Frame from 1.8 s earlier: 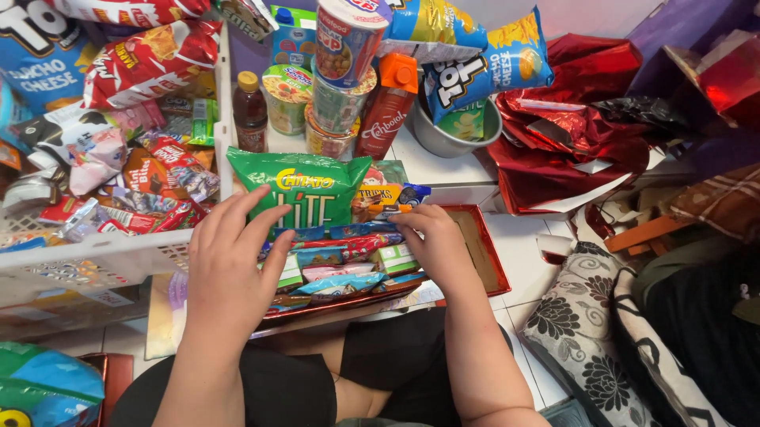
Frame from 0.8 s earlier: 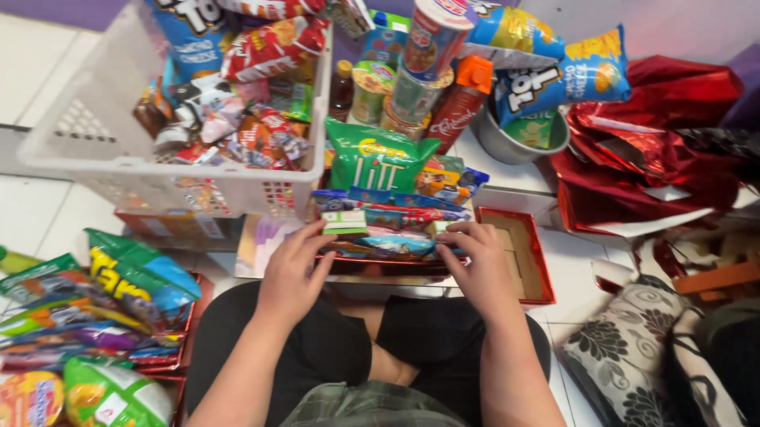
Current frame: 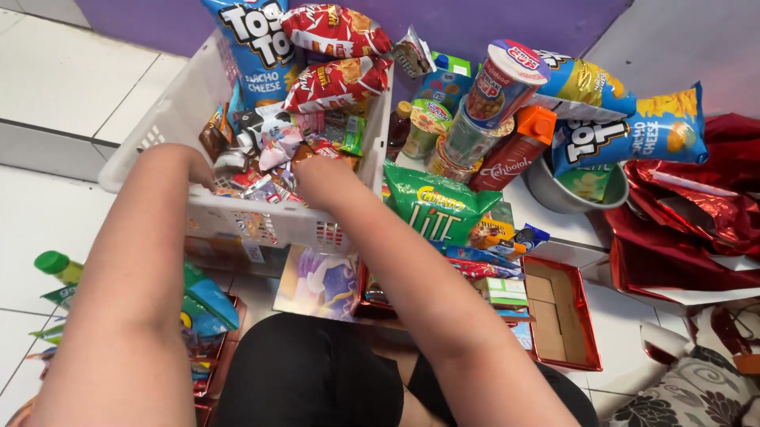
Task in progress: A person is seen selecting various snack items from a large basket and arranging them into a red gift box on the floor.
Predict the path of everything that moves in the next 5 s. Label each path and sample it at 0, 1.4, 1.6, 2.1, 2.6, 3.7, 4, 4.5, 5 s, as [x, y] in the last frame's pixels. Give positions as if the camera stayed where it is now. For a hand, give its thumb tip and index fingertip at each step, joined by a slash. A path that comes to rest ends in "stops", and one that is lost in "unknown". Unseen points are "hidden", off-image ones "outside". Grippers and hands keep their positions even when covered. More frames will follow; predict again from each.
small blue snack packet: hidden [263, 170] [283, 148] hidden hidden [380, 197] [416, 291] [427, 310] [419, 334]
orange snack packet: hidden hidden hidden hidden hidden [325, 206] [338, 324] [394, 388] [387, 390]
left hand: [212, 190]/[204, 182] [258, 169]/[260, 164] [282, 145]/[289, 145] [222, 126]/[235, 136] [227, 136]/[231, 121] [287, 185]/[302, 176] [358, 283]/[369, 273] [419, 346]/[419, 338] [417, 358]/[412, 350]
right hand: [303, 187]/[307, 187] [280, 169]/[295, 156] [296, 152]/[302, 143] [309, 175]/[308, 177] [309, 178]/[307, 176] [400, 219]/[391, 212] [438, 320]/[437, 305] [437, 358]/[443, 341] [432, 362]/[435, 361]

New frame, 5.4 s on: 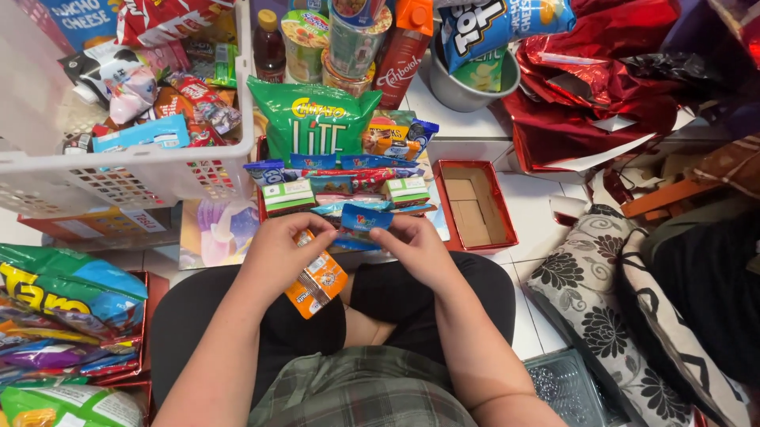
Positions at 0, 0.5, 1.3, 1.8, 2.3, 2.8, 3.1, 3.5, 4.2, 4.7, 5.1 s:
small blue snack packet: [362, 224] [352, 223] [343, 217] [355, 216] [355, 216] [355, 216] [355, 216] [355, 216] [355, 216] [354, 214] [391, 171]
orange snack packet: [315, 282] [320, 281] [331, 266] [336, 270] [376, 177] [341, 168] [333, 171] stops
left hand: [327, 240]/[329, 233] [326, 244]/[327, 224] [329, 225]/[327, 219] [334, 221]/[346, 216] [340, 192]/[342, 180] [312, 170]/[317, 154] [314, 179]/[316, 163] [310, 181]/[315, 158] [312, 176]/[319, 162] [312, 177]/[318, 161] [319, 182]/[324, 161]
right hand: [369, 234]/[371, 240] [370, 232]/[361, 225] [361, 228]/[354, 219] [356, 265]/[348, 259] [398, 183]/[401, 173] [366, 168]/[361, 156] [350, 168]/[345, 159] [346, 183]/[342, 171] [371, 180]/[368, 170] [360, 198]/[359, 185] [393, 166]/[393, 162]

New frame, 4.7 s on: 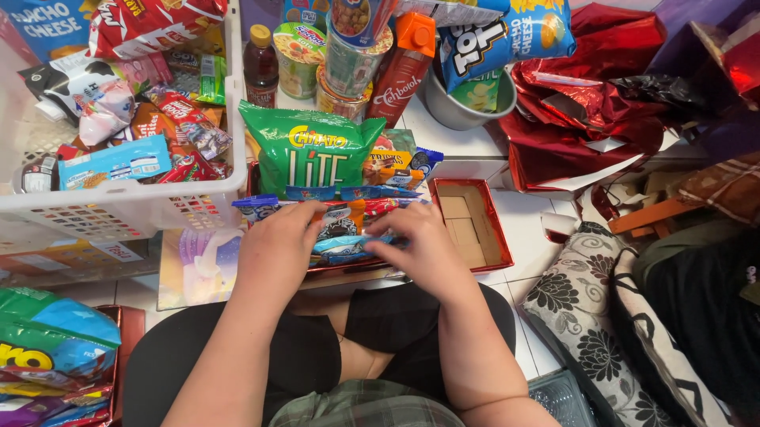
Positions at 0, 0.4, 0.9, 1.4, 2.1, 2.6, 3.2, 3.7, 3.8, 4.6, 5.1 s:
small blue snack packet: [354, 251] [396, 208] [382, 223] [390, 229] [370, 225] [369, 231] stops
left hand: [315, 227]/[322, 207] [323, 232]/[329, 208] [322, 231]/[328, 212] [321, 226]/[326, 201] [348, 246]/[347, 235] [352, 253]/[352, 240] [323, 221]/[328, 201] [314, 235]/[317, 217] [306, 242]/[307, 225] [317, 257]/[320, 246] [315, 240]/[316, 220]
right hand: [369, 248]/[368, 235] [406, 216]/[408, 213] [394, 230]/[386, 219] [400, 233]/[392, 224] [382, 236]/[375, 217] [382, 236]/[377, 223] [373, 234]/[371, 224] [399, 221]/[398, 209] [412, 226]/[411, 215] [387, 256]/[391, 240] [391, 243]/[395, 228]

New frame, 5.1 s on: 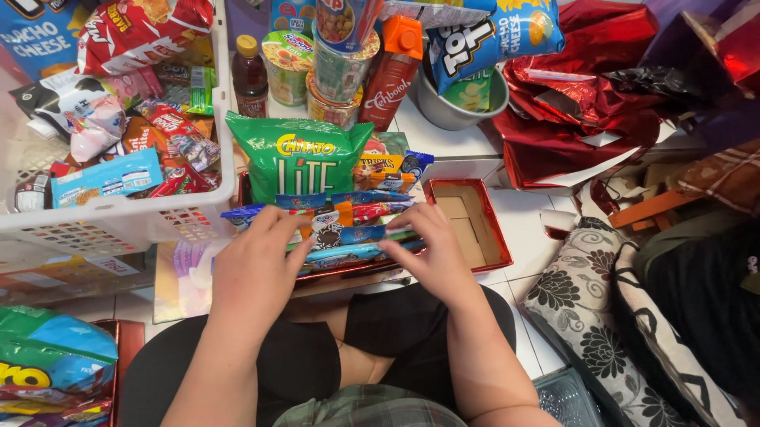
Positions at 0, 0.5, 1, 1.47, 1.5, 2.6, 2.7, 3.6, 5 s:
small blue snack packet: [362, 235] [355, 229] [359, 231] [360, 231] [360, 231] [362, 230] [362, 230] [386, 216] [370, 236]
left hand: [304, 245]/[304, 225] [307, 235]/[313, 214] [318, 236]/[317, 218] [342, 254]/[343, 239] [342, 255]/[343, 239] [330, 243]/[337, 232] [338, 244]/[341, 233] [304, 237]/[310, 228] [315, 227]/[311, 215]
right hand: [381, 245]/[384, 231] [360, 232]/[361, 226] [371, 229]/[370, 222] [381, 228]/[370, 220] [381, 226]/[370, 218] [412, 223]/[409, 217] [414, 230]/[413, 224] [386, 217]/[390, 210] [370, 242]/[368, 234]

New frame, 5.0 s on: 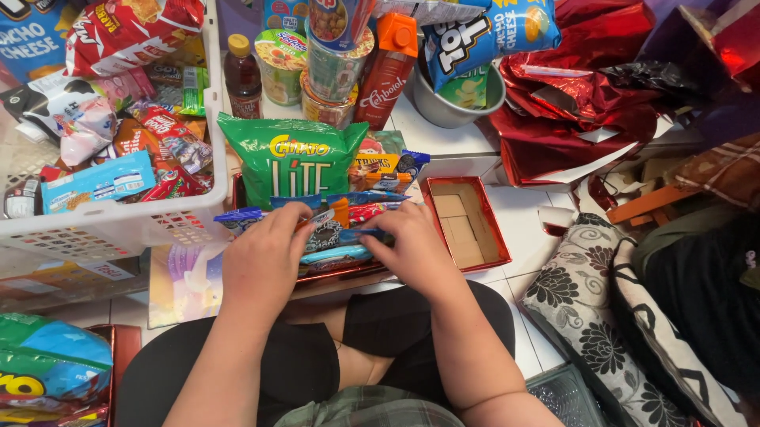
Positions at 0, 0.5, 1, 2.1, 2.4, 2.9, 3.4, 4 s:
left hand: [310, 228]/[305, 216] [308, 234]/[310, 216] [296, 234]/[301, 222] [263, 295]/[261, 286] [262, 293]/[258, 287] [263, 294]/[257, 286] [275, 294]/[270, 290] [278, 291]/[269, 290]
right hand: [366, 243]/[363, 234] [365, 237]/[363, 226] [363, 236]/[359, 226] [406, 267]/[408, 256] [414, 261]/[409, 257] [413, 265]/[410, 263] [408, 270]/[406, 264] [411, 272]/[406, 267]

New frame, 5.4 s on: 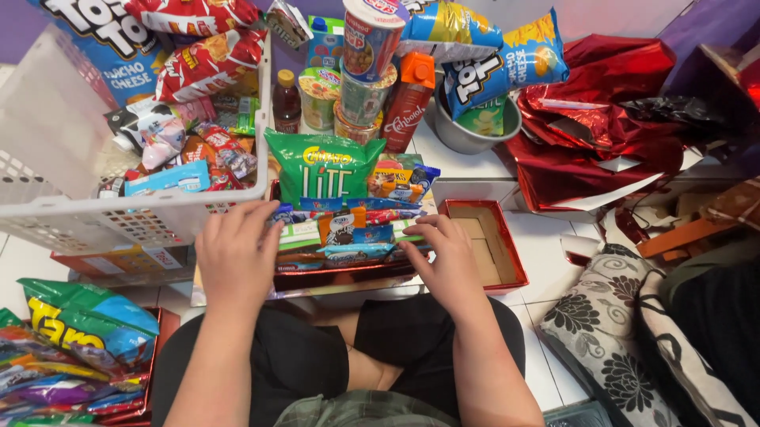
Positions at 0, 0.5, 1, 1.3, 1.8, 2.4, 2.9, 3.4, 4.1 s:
small red snack packet: [223, 179] [223, 179] [223, 179] [223, 179] [223, 179] [223, 179] [223, 179] [223, 179] [148, 118]
left hand: [280, 225]/[277, 207] [277, 205]/[279, 194] [115, 209]/[93, 202] [134, 219]/[111, 210] [136, 214]/[118, 204] [82, 127]/[83, 133] [112, 187]/[113, 177] [198, 217]/[214, 210] [149, 143]/[132, 121]
right hand: [401, 246]/[404, 235] [380, 213]/[378, 206] [218, 182]/[228, 181] [205, 180]/[217, 178] [207, 186]/[216, 179] [205, 179]/[211, 168] [217, 137]/[192, 108] [220, 134]/[194, 126] [216, 171]/[205, 170]

